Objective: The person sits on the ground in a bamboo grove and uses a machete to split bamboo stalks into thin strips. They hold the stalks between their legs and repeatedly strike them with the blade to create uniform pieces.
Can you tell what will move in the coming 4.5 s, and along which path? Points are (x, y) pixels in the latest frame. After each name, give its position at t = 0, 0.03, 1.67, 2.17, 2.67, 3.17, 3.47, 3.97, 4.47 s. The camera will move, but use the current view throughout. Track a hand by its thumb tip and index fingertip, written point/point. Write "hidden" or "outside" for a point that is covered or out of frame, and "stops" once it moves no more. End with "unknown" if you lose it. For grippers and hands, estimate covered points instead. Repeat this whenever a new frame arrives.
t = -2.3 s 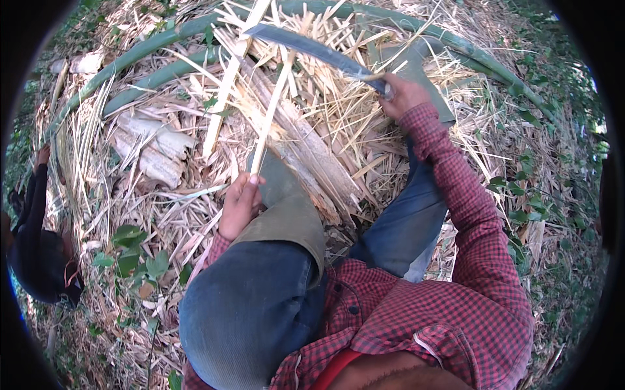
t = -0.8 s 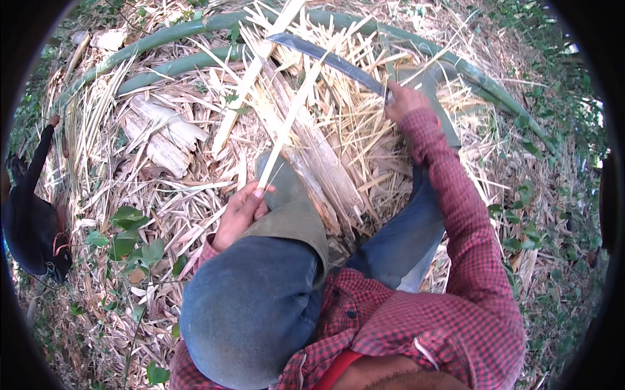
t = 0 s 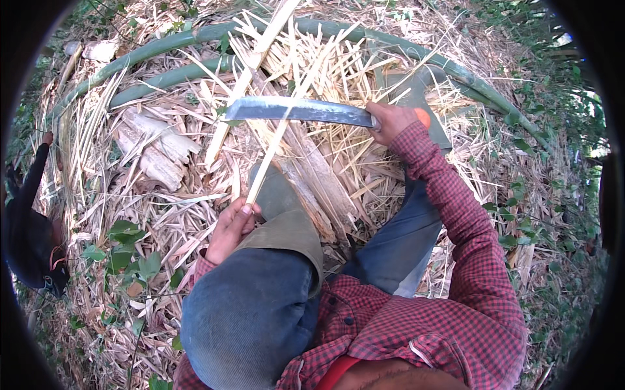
machete with orange handle: (327, 112) (329, 109) (377, 89) (345, 111) (393, 69) (389, 105) (380, 85) (355, 112) (310, 137)
long thin bamboo strip: (287, 115) (286, 117) (249, 208) (273, 195) (344, 162) (275, 69) (262, 57) (227, 93) (177, 109)
left hand: (249, 208)/(258, 212) (249, 210)/(258, 215) (271, 198)/(264, 194) (324, 187)/(321, 178) (287, 185)/(285, 191) (234, 122)/(228, 126) (242, 99)/(238, 103) (216, 131)/(221, 134) (189, 169)/(199, 172)
right hand: (370, 125)/(367, 109) (372, 121)/(372, 107) (381, 148)/(389, 135) (378, 155)/(390, 145) (418, 117)/(433, 103) (384, 135)/(390, 124) (379, 121)/(386, 108) (353, 157)/(358, 143) (331, 184)/(333, 168)

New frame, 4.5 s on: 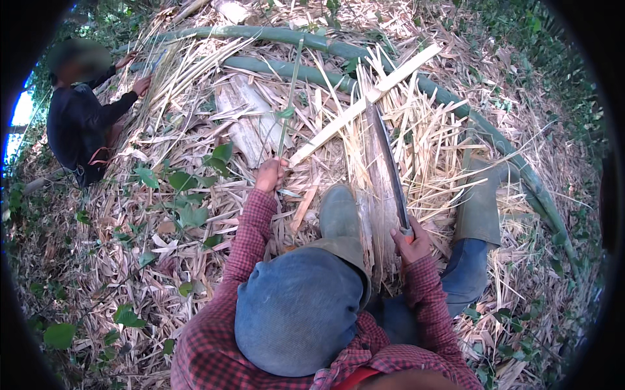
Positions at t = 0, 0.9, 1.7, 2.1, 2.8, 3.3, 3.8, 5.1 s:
machete with orange handle: (394, 183) (404, 149) (436, 188) (431, 190) (432, 199) (429, 204) (425, 203) (418, 204)
long thin bamboo strip: (291, 99) (351, 97) (306, 47) (397, 60) (398, 92) (355, 119) (334, 141) (378, 92)
left hand: (276, 156)/(284, 164) (294, 140)/(291, 147) (287, 143)/(299, 146) (341, 157)/(348, 163) (343, 166)/(345, 171) (310, 178)/(311, 177) (308, 184)/(309, 177) (324, 175)/(323, 172)
right hand: (394, 231)/(400, 218) (400, 200)/(408, 189) (425, 203)/(426, 202) (428, 205)/(428, 204) (422, 207)/(420, 212) (416, 210)/(415, 210) (418, 218)/(418, 212) (413, 225)/(414, 224)

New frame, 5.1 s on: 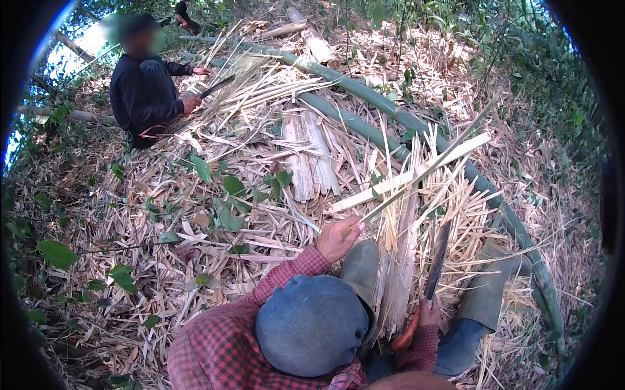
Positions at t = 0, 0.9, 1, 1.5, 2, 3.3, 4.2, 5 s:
machete with orange handle: (434, 278) (451, 287) (452, 285) (454, 259) (491, 245) (491, 216) (491, 214) (488, 218)
long thin bamboo strip: (430, 170) (441, 189) (443, 188) (437, 193) (458, 178) (471, 175) (459, 171) (456, 169)
left hand: (364, 227)/(363, 225) (385, 199)/(379, 197) (390, 196)/(385, 193) (386, 198)/(381, 194) (417, 180)/(410, 177) (432, 172)/(425, 169) (410, 161)/(404, 157) (400, 155)/(393, 152)
right hand: (423, 295)/(424, 295) (428, 301)/(440, 294) (428, 301)/(442, 294) (437, 283)/(447, 279) (471, 267)/(483, 260) (481, 235)/(489, 235) stops

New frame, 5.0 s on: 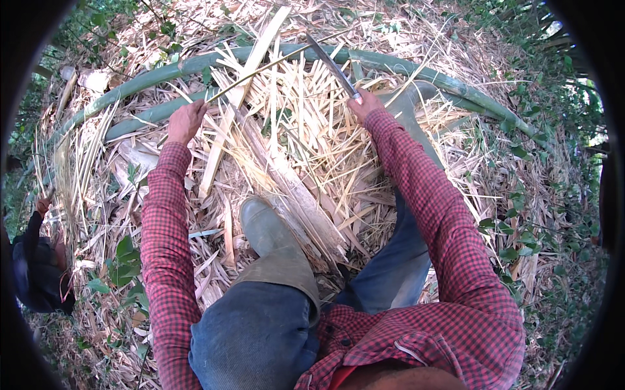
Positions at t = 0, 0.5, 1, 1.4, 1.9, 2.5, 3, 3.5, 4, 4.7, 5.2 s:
machete with orange handle: (342, 78) (341, 78) (341, 76) (339, 75) (342, 65) (340, 65) (344, 140) (333, 152) stops
long thin bamboo strip: (271, 63) (274, 64) (271, 63) (271, 65) (268, 65) (270, 66) (262, 61) (295, 89) (341, 133) (339, 164) (298, 95)
left hand: (207, 104)/(200, 107) (207, 105)/(201, 106) (209, 101)/(203, 106) (210, 101)/(205, 108) (207, 106)/(202, 108) (212, 109)/(207, 110) (197, 122)/(193, 121) (184, 140)/(183, 134) (220, 153)/(213, 144) (209, 150)/(211, 144) (218, 148)/(217, 143)
right hand: (348, 100)/(356, 92) (345, 98)/(355, 88) (346, 95)/(350, 95) (346, 98)/(356, 90) (348, 89)/(355, 83) (345, 94)/(353, 86) (343, 167)/(353, 156) (379, 88)/(374, 69) (412, 142)/(415, 142) (429, 193)/(423, 198) (463, 160)/(449, 152)

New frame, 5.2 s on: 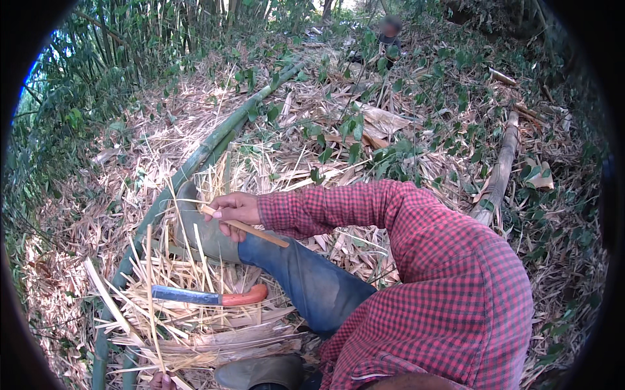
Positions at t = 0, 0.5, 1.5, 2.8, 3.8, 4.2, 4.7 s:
long thin bamboo strip: (150, 302) (124, 287) (169, 291) (194, 329) (156, 344) (164, 348) (194, 338)
short bamboo strip piece: (246, 227) (260, 232) (217, 329) (223, 351) stops
left hand: (166, 375)/(165, 373) (164, 366)/(163, 363) (203, 343)/(214, 341) (195, 355)/(195, 364) (171, 369)/(176, 360) (172, 358)/(175, 349) (204, 368)/(213, 371)
right hand: (216, 216)/(211, 223) (231, 226)/(235, 232) (203, 324)/(206, 322) (202, 312)/(206, 300) (163, 329)/(171, 319) (165, 336)/(174, 336) (185, 306)/(179, 303)

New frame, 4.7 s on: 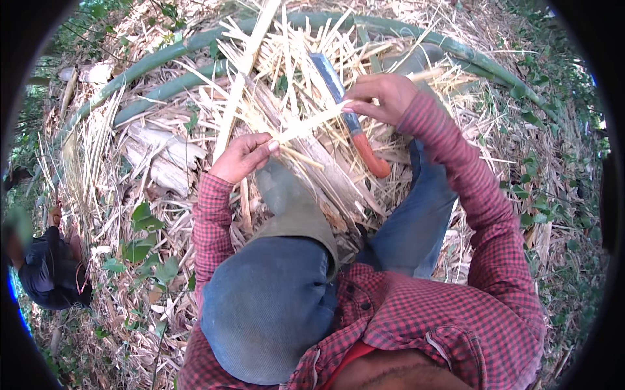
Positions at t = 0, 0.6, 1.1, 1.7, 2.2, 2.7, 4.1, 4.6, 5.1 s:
machete with orange handle: (349, 117) (345, 111) (363, 106) (348, 37) (334, 17) (328, 32) (366, 13) (360, 39) (363, 61)
long thin bamboo strip: (311, 124) (280, 16) (267, 26) (308, 18) (306, 18) (298, 20) (320, 40) (299, 56) (316, 80)
left hand: (274, 150)/(273, 159) (256, 46)/(248, 44) (247, 46)/(243, 47) (294, 29)/(291, 30) (288, 29)/(284, 34) (283, 30)/(280, 35) (278, 52)/(267, 54) (301, 58)/(312, 70) (315, 84)/(326, 96)
right hand: (351, 100)/(348, 92) (357, 154)/(359, 131) (359, 143)/(366, 134) (349, 67)/(359, 57) (336, 43)/(346, 38) (327, 44)/(332, 47) (376, 43)/(385, 25) (346, 64)/(350, 60) (346, 74)/(346, 75)

